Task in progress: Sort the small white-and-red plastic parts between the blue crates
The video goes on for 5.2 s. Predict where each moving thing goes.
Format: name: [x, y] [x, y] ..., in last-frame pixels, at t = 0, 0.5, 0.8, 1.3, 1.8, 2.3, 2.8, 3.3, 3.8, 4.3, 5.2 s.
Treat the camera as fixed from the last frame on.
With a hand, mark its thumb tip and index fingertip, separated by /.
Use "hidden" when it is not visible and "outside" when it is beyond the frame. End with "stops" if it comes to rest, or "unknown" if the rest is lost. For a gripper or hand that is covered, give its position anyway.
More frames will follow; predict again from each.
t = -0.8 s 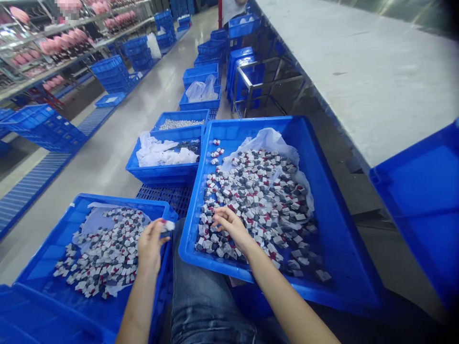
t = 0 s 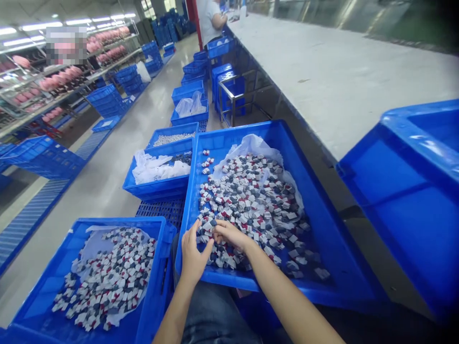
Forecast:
small white-and-grey plastic part: hidden [203, 227] [201, 229] [170, 232] hidden hidden hidden hidden hidden hidden hidden
small white-and-red plastic part: hidden [212, 219] [214, 217] [218, 217] [280, 298] hidden hidden hidden hidden hidden hidden
left hand: [209, 240]/[199, 221] [206, 229]/[200, 221] [206, 229]/[201, 223] [167, 229]/[163, 226] [189, 228]/[189, 220] [244, 257]/[248, 244] [251, 268]/[260, 258] [245, 257]/[244, 249] [231, 238]/[233, 234] [230, 240]/[232, 237] [256, 242]/[255, 236]
right hand: [211, 229]/[210, 232] [213, 225]/[210, 222] [214, 213]/[215, 220] [218, 208]/[217, 215] [273, 277]/[273, 290] unknown

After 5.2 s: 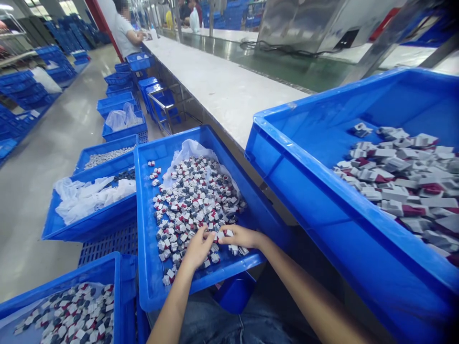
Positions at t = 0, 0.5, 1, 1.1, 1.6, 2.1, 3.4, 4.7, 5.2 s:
handful of white, red and grey plastic parts: [217, 235] [207, 230] [207, 229] [207, 230] [202, 234] [210, 230] [215, 230] hidden hidden
left hand: [212, 232]/[210, 227] [201, 222]/[197, 223] [205, 224]/[201, 224] [206, 225]/[201, 223] [204, 226]/[199, 220] [210, 230]/[206, 222] [217, 237]/[221, 233] unknown
right hand: [218, 243]/[221, 242] [207, 214]/[203, 219] [212, 214]/[208, 218] [210, 216]/[209, 218] [201, 219]/[203, 222] [221, 208]/[215, 211] [221, 209]/[207, 208] unknown

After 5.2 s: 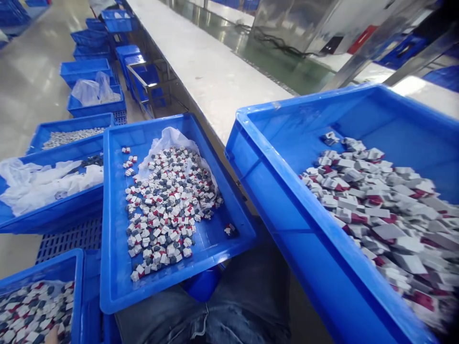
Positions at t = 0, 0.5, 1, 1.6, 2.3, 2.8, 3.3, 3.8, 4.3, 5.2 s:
handful of white, red and grey plastic parts: hidden hidden hidden [163, 225] [153, 228] [155, 226] [168, 227] [165, 228] [163, 227] [160, 231]

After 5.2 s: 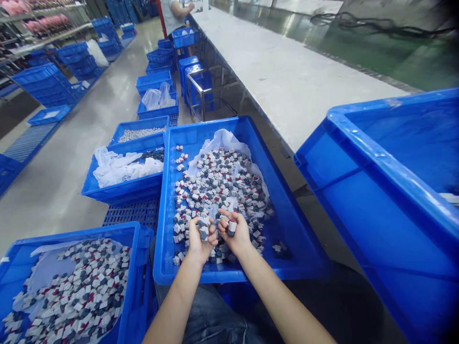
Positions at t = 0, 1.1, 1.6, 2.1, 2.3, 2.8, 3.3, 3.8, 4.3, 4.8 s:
handful of white, red and grey plastic parts: [206, 228] [210, 226] [81, 267] hidden hidden hidden hidden hidden hidden hidden
left hand: [200, 217]/[212, 220] [206, 216]/[209, 215] [73, 266]/[80, 261] unknown
right hand: [231, 213]/[221, 210] [223, 209]/[218, 205] [210, 222]/[210, 216] [212, 237]/[210, 233] [211, 229]/[212, 229] [217, 207]/[216, 209] [223, 202]/[220, 205] [219, 207]/[220, 205] [219, 204]/[216, 208] [217, 207]/[215, 209]

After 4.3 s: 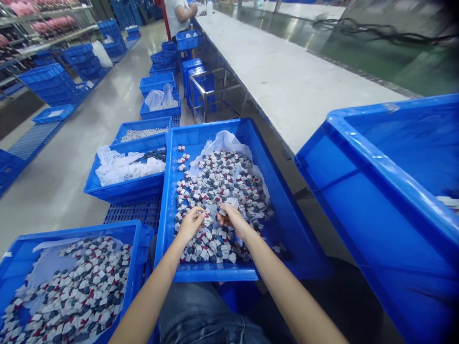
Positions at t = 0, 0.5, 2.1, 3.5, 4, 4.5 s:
left hand: [205, 213]/[205, 212] [211, 226]/[209, 212] [79, 275]/[70, 273] [118, 251]/[115, 244] [200, 235]/[200, 218] [197, 237]/[197, 230]
right hand: [220, 204]/[217, 208] [218, 207]/[216, 209] [212, 241]/[209, 228] [204, 241]/[202, 232] [207, 225]/[204, 224] [204, 222]/[200, 228]

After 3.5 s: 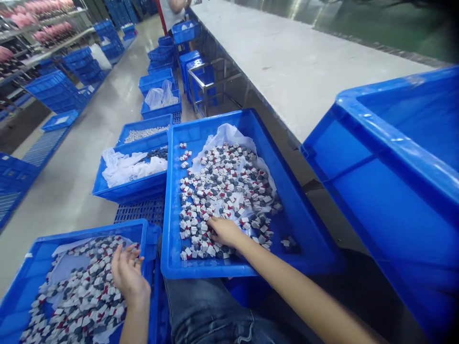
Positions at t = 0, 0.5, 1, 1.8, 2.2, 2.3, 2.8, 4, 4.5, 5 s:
small white-and-grey plastic part: hidden hidden hidden hidden [194, 233] [148, 243] hidden hidden hidden hidden
left hand: [124, 251]/[121, 244] [204, 232]/[203, 215] [201, 234]/[200, 227] [195, 234]/[188, 217] [201, 231]/[202, 223] [160, 231]/[161, 224] [112, 277]/[99, 283] [176, 225]/[173, 215] [165, 227]/[162, 216] [183, 205]/[196, 191]
right hand: [209, 238]/[207, 229] [211, 221]/[208, 221] [207, 219]/[204, 225] [201, 228]/[206, 227] [201, 219]/[200, 225] [210, 209]/[207, 209] [195, 228]/[196, 209] [182, 229]/[180, 209] [189, 235]/[185, 212] [183, 229]/[194, 192]

